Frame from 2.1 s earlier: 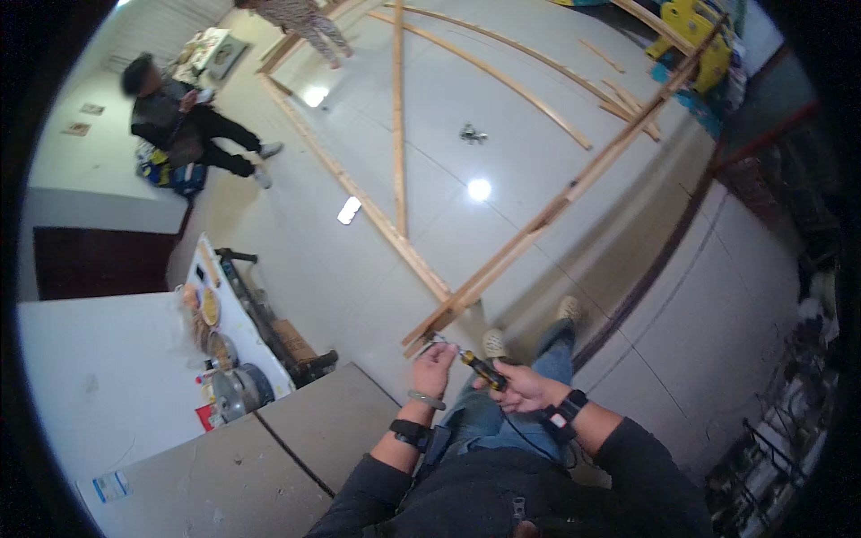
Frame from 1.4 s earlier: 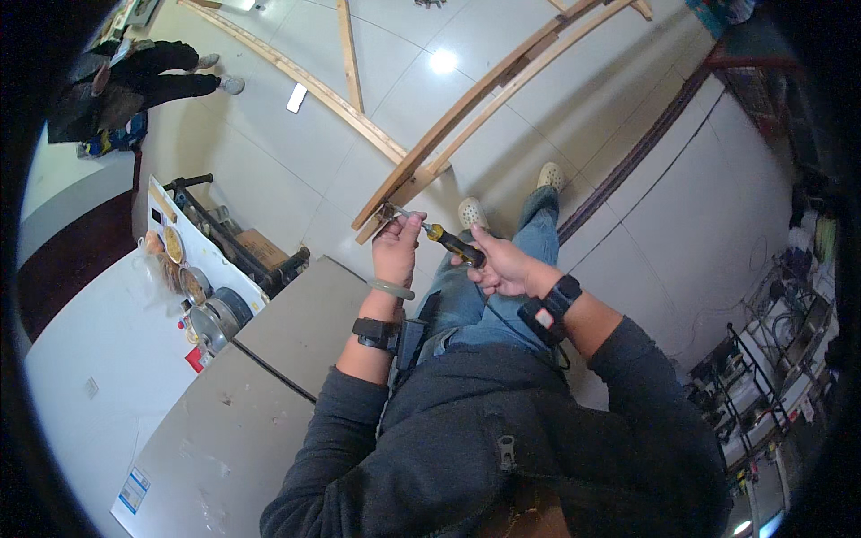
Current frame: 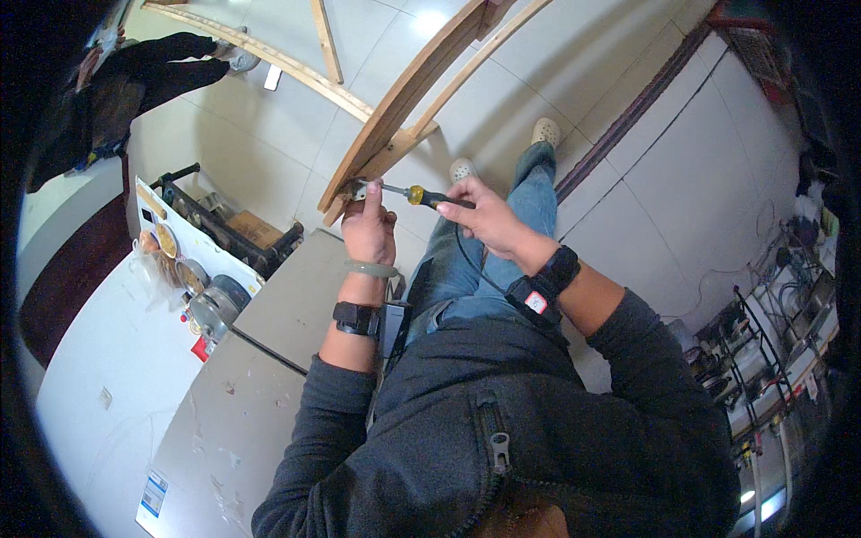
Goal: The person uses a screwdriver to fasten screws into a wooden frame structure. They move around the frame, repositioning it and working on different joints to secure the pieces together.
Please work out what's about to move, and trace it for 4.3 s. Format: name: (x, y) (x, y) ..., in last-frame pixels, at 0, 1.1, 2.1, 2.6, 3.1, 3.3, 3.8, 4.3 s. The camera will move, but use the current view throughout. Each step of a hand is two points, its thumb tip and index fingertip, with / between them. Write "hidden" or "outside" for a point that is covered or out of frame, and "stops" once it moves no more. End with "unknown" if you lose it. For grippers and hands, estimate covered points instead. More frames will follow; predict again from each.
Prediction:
yellow and black screwdriver: (420, 196) (428, 187) (591, 184) (607, 177) (605, 179) (582, 168) (534, 141) (570, 153)
small metal corner bracket: (358, 190) (365, 185) (437, 213) (457, 214) (486, 188) (481, 187) (489, 161) hidden
left hand: (370, 184)/(377, 180) (355, 181)/(377, 195) (438, 213)/(438, 235) (458, 211)/(449, 237) (484, 186)/(472, 197) (480, 183)/(467, 186) (497, 152)/(492, 148) (515, 130)/(509, 141)
right hand: (444, 195)/(445, 201) (441, 199)/(452, 178) (571, 176)/(567, 178) (593, 168)/(589, 170) (594, 173)/(591, 177) (576, 164)/(574, 171) (528, 138)/(533, 144) (558, 147)/(555, 148)

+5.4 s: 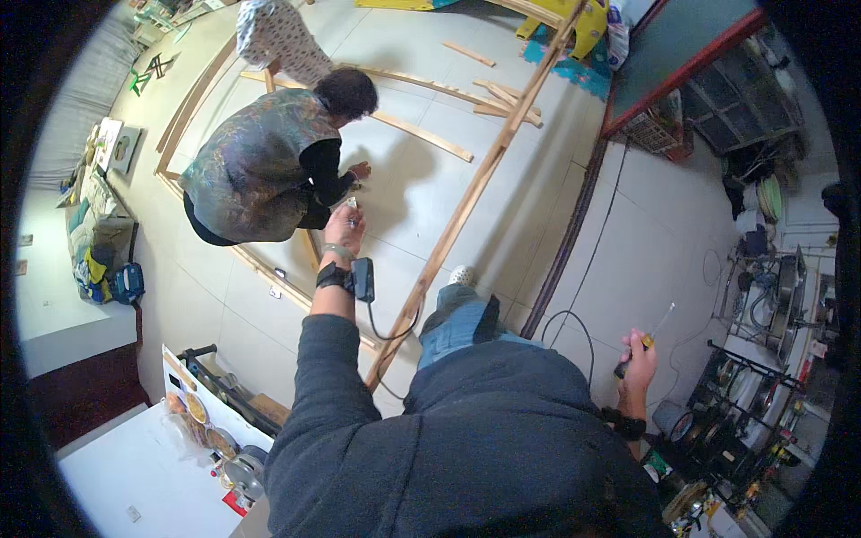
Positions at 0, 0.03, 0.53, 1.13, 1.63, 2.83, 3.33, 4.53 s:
yellow and black screwdriver: (647, 342) (648, 342) (676, 363) (663, 349) (639, 334) hidden (605, 338) hidden
small metal corner bracket: (352, 203) (351, 203) (355, 215) (358, 226) (356, 225) (346, 224) (338, 206) (327, 186)
left hand: (355, 207)/(357, 206) (352, 204)/(352, 202) (352, 214)/(358, 212) (351, 213)/(359, 212) (340, 218)/(352, 213) (332, 221)/(339, 214) (324, 204)/(331, 196) (321, 182)/(324, 173)
right hand: (637, 334)/(634, 331) (638, 335)/(635, 333) (671, 351)/(666, 348) (658, 339)/(652, 337) (633, 326)/(627, 327) (613, 340)/(602, 342) (607, 333)/(596, 336) (606, 349)/(594, 346)

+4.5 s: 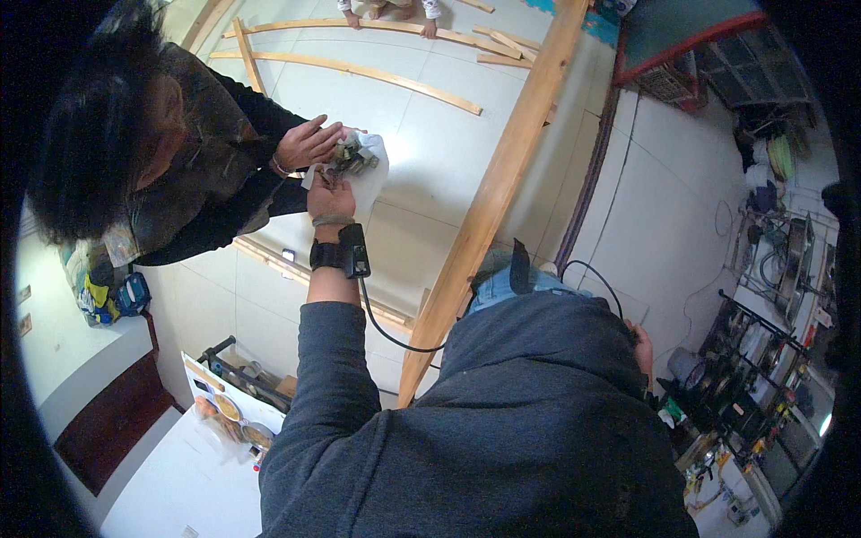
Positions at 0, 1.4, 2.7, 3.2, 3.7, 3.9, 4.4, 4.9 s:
yellow and black screwdriver: hidden (559, 336) (435, 355) stops
left hand: (322, 174)/(323, 160) (394, 391)/(386, 385) (399, 396)/(386, 389) stops
right hand: (636, 325)/(624, 322) (569, 347)/(566, 337) (447, 357)/(442, 356) (445, 354)/(440, 355) (448, 358)/(446, 360) (451, 353)/(447, 356) (451, 351)/(448, 359) (444, 362)/(440, 351)

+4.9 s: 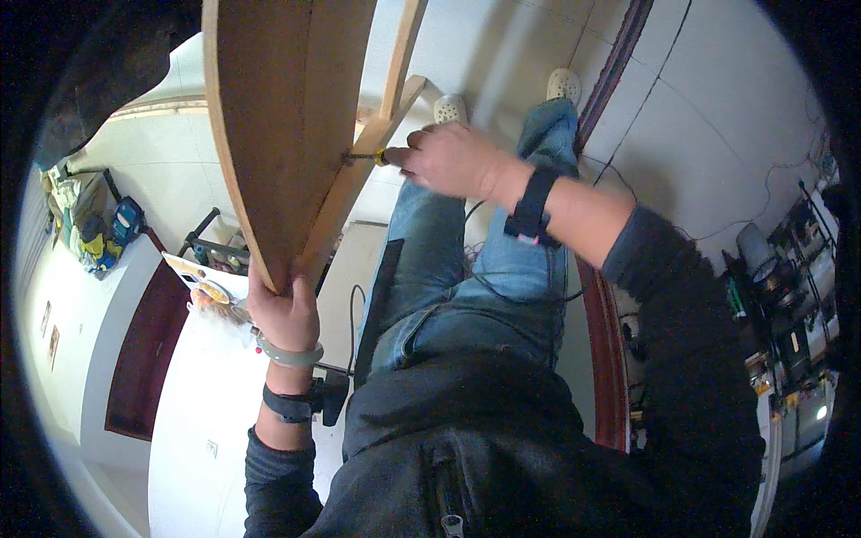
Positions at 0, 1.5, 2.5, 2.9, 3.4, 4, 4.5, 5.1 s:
yellow and black screwdriver: (382, 157) (389, 168) (402, 174) (400, 166) (404, 169) (404, 162) stops
left hand: (294, 265)/(275, 244) (377, 150)/(399, 151) (400, 165)/(405, 168) (396, 163)/(404, 162) (400, 167)/(406, 167) (402, 158)/(400, 145) (400, 161)/(396, 150) (397, 163)/(395, 150)
right hand: (402, 172)/(391, 150) (409, 189)/(409, 169) (419, 186)/(435, 176) (430, 171)/(435, 166) (444, 163)/(439, 183) (441, 153)/(436, 170) (435, 159)/(439, 165) (434, 155)/(440, 153)

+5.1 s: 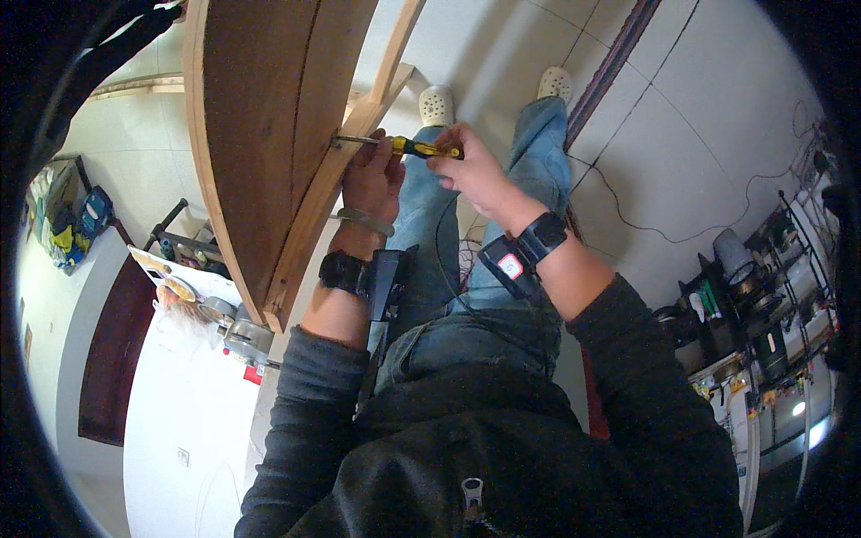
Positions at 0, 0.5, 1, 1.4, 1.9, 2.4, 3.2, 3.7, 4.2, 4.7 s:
yellow and black screwdriver: (400, 145) (403, 146) (440, 154) (401, 127) (382, 103) (370, 93) (355, 99) (383, 85) hidden hidden
left hand: (388, 149)/(386, 136) (362, 137)/(373, 129) (358, 145)/(378, 138) (387, 171)/(399, 158) (394, 162)/(406, 152) (399, 159)/(409, 149) (359, 111)/(400, 106) (380, 87)/(396, 103) (415, 86)/(438, 89) (408, 65)/(435, 58)
right hand: (433, 142)/(437, 141) (431, 153)/(435, 151) (472, 157)/(472, 144) (434, 121)/(440, 107) (405, 86)/(406, 73) (378, 61)/(374, 51) (358, 60)/(346, 39) (412, 64)/(389, 64) outside outside

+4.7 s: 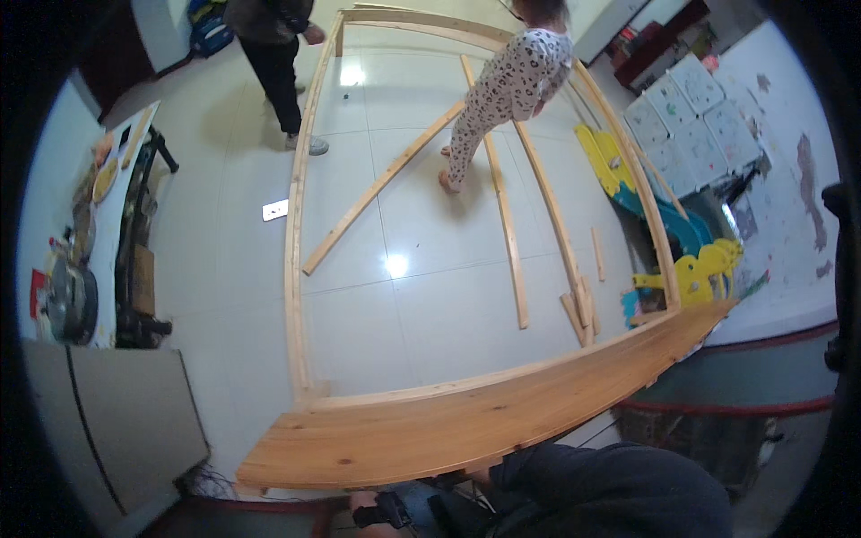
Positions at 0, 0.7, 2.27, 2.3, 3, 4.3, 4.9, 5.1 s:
left hand: (362, 431)/(370, 437) (350, 431)/(363, 434) (331, 424)/(340, 429) (332, 423)/(341, 429) (322, 424)/(334, 428) (325, 415)/(330, 415) (312, 418)/(320, 420) (311, 420)/(321, 419)
right hand: (449, 440)/(450, 438) (375, 427)/(371, 445) (370, 443)/(364, 432) (369, 443)/(361, 434) (369, 442)/(370, 422) (370, 431)/(372, 419) (370, 416)/(368, 430) (369, 416)/(369, 435)

